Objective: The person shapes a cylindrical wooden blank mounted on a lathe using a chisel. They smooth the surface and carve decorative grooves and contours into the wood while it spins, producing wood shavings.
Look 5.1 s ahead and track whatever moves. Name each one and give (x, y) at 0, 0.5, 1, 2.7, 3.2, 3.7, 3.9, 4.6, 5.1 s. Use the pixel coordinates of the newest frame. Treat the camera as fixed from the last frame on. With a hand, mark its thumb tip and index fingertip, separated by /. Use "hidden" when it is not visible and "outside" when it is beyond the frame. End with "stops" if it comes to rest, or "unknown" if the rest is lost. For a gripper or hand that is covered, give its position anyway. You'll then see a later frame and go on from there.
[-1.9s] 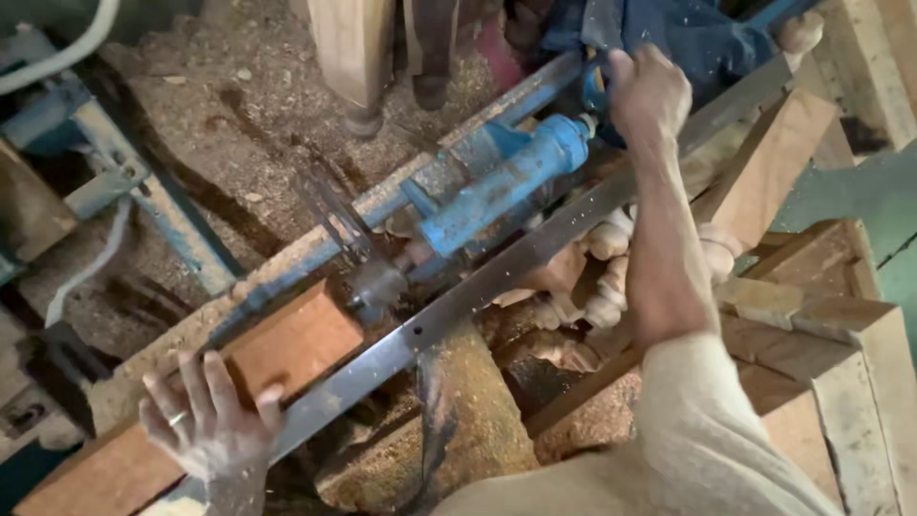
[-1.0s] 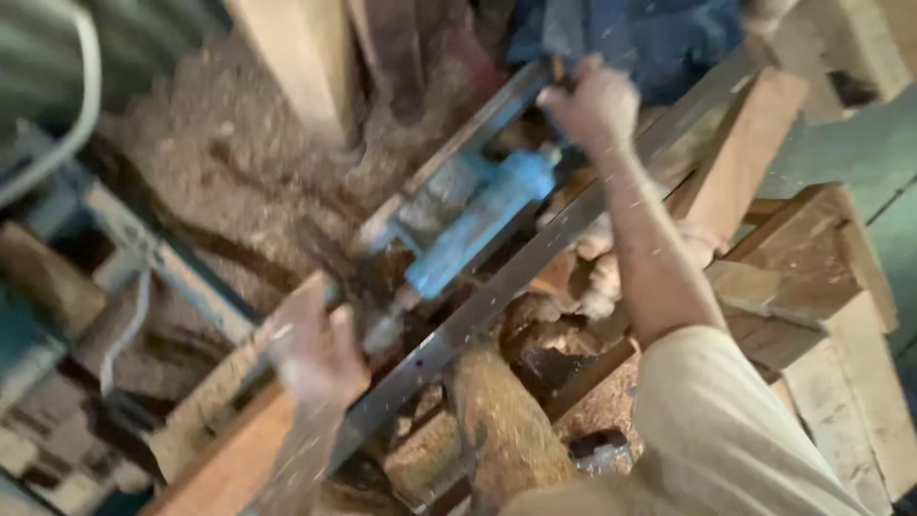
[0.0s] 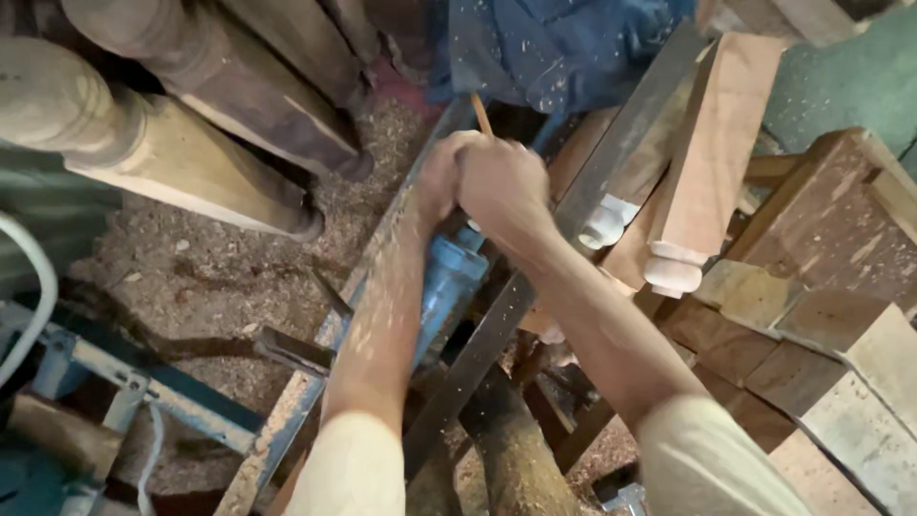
metal tailstock handwheel: (494, 193) (510, 82) (489, 108) hidden hidden hidden hidden hidden hidden
flat red-edged steel tool: hidden hidden hidden hidden (636, 507) (618, 510) (612, 500) outside outside
left hand: (468, 115)/(470, 134) (493, 52)/(489, 46) (456, 73)/(455, 57) (220, 504)/(223, 506) outside outside outside outside outside
right hand: (467, 173)/(469, 154) (495, 87)/(500, 78) (430, 78)/(433, 82) unknown

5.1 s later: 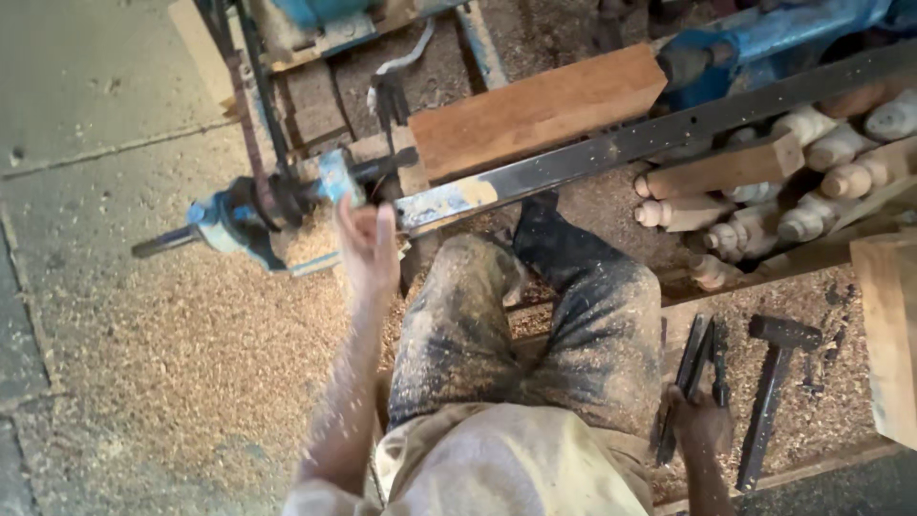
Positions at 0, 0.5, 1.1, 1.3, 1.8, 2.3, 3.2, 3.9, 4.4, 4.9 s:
dark steel turning chisel: (696, 380) (744, 474) (691, 353) (577, 337) (498, 271) (498, 246) (513, 273) (511, 301) stops
left hand: (385, 206)/(350, 197) (423, 101)/(406, 114) (513, 343)/(502, 345) (487, 331)/(477, 325) (481, 270)/(503, 251) (482, 251)/(501, 229) (478, 241)/(497, 220) (475, 245)/(491, 217) stops
right hand: (672, 386)/(687, 397) (682, 481)/(685, 487) (628, 349)/(629, 322) (549, 342)/(545, 321) (506, 324)/(506, 303) (511, 331)/(508, 318) (511, 315)/(512, 283) (513, 311)/(510, 280) (516, 310)/(512, 278) (521, 312)/(516, 278)

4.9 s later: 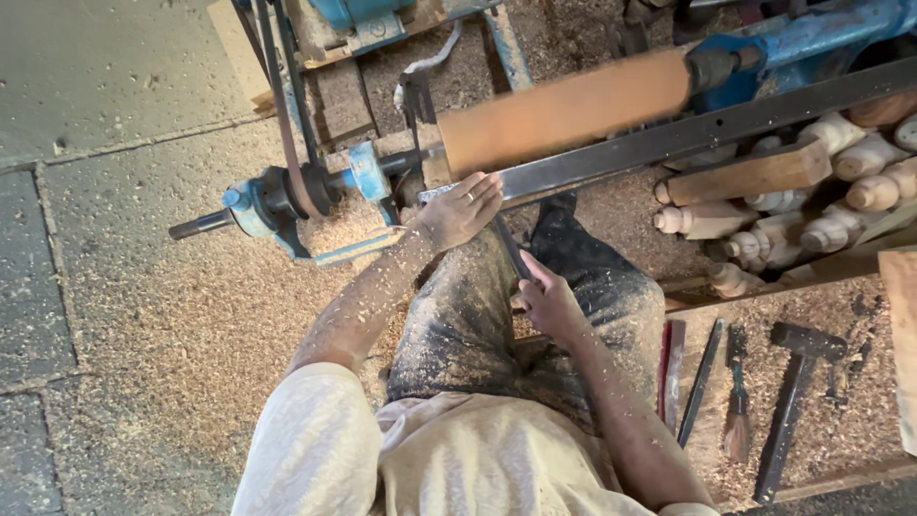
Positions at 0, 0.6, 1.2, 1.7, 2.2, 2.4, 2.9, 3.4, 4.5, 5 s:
dark steel turning chisel: (512, 249) (515, 246) (519, 237) (496, 249) (507, 247) (503, 248) (551, 280) (496, 257) (497, 298) (488, 269)
left hand: (486, 213)/(497, 191) (483, 213)/(492, 193) (478, 210)/(488, 189) (476, 209)/(495, 188) (478, 209)/(491, 186) (474, 211)/(494, 193) (441, 338)/(446, 317) (475, 221)/(495, 200) (484, 243)/(497, 226) (461, 252)/(477, 230)
right hand: (523, 284)/(520, 252) (530, 281)/(526, 247) (540, 268)/(531, 236) (497, 292)/(505, 259) (513, 283)/(512, 251) (507, 288)/(506, 254) (557, 336)/(559, 301) (501, 292)/(507, 263) (510, 320)/(508, 286) (488, 300)/(492, 276)

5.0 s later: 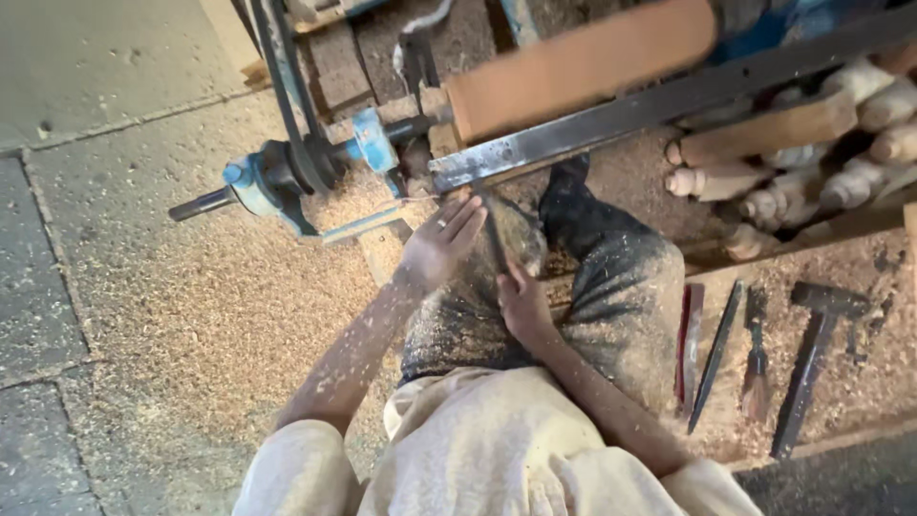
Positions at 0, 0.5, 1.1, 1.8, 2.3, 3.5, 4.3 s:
dark steel turning chisel: (496, 247) (500, 223) (510, 217) (498, 221) (502, 218) stops
left hand: (467, 230)/(483, 206) (484, 188)/(497, 163) (481, 184)/(492, 159) (486, 182)/(505, 156) stops
right hand: (498, 278)/(500, 253) (502, 261)/(508, 231) (525, 251)/(520, 219) (495, 258)/(502, 227) (506, 257)/(509, 226) stops

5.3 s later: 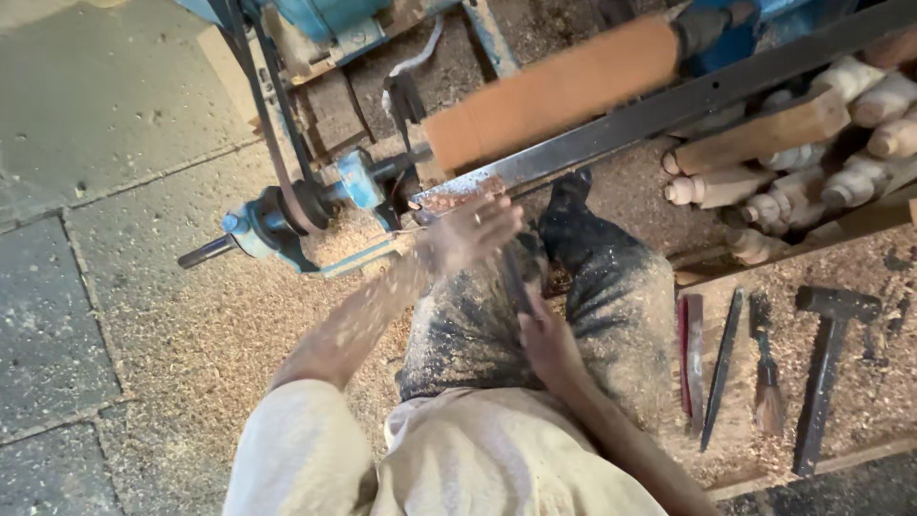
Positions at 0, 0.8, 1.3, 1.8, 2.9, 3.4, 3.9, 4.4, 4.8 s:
dark steel turning chisel: (517, 281) (500, 231) (506, 230) (496, 229) (497, 239) (500, 247) (501, 237) stops
left hand: (487, 233)/(512, 214) (476, 203)/(497, 173) (476, 202)/(490, 175) (473, 201)/(488, 171) (477, 205)/(496, 176) (480, 212)/(497, 193) (485, 204)/(504, 176) stops
right hand: (528, 309)/(530, 277) (503, 269)/(504, 240) (521, 263)/(517, 233) (499, 265)/(497, 237) (497, 272)/(500, 240) (509, 284)/(510, 252) (499, 273)/(506, 244) (498, 269)/(503, 236) (507, 270)/(506, 237)

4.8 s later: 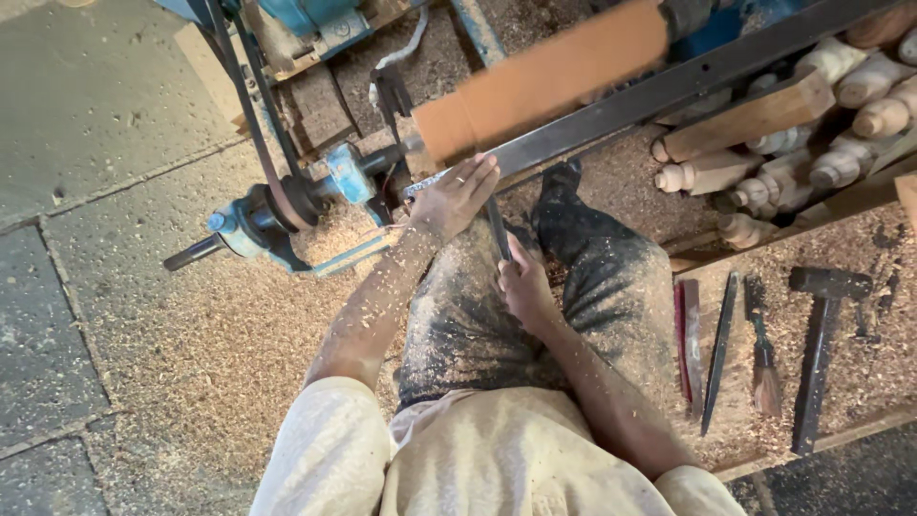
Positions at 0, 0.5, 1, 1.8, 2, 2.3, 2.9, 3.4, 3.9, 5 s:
dark steel turning chisel: (497, 229) (453, 277) (502, 222) (495, 220) (498, 215) (488, 225) (498, 216) (491, 221) (492, 220) (484, 216)
left hand: (474, 196)/(493, 168) (480, 296)/(479, 263) (496, 219)/(487, 207) (473, 190)/(471, 169) (469, 190)/(469, 169) (471, 194)/(475, 170) (465, 189)/(470, 166) (467, 184)/(472, 165) (471, 188)/(469, 173) (466, 184)/(482, 155)
right hand: (502, 266)/(500, 233) (485, 293)/(483, 270) (512, 267)/(512, 276) (509, 249)/(505, 217) (514, 244)/(508, 212) (496, 256)/(497, 227) (512, 247)/(506, 217) (497, 253)/(497, 222) (504, 251)/(500, 220) (483, 249)/(493, 221)

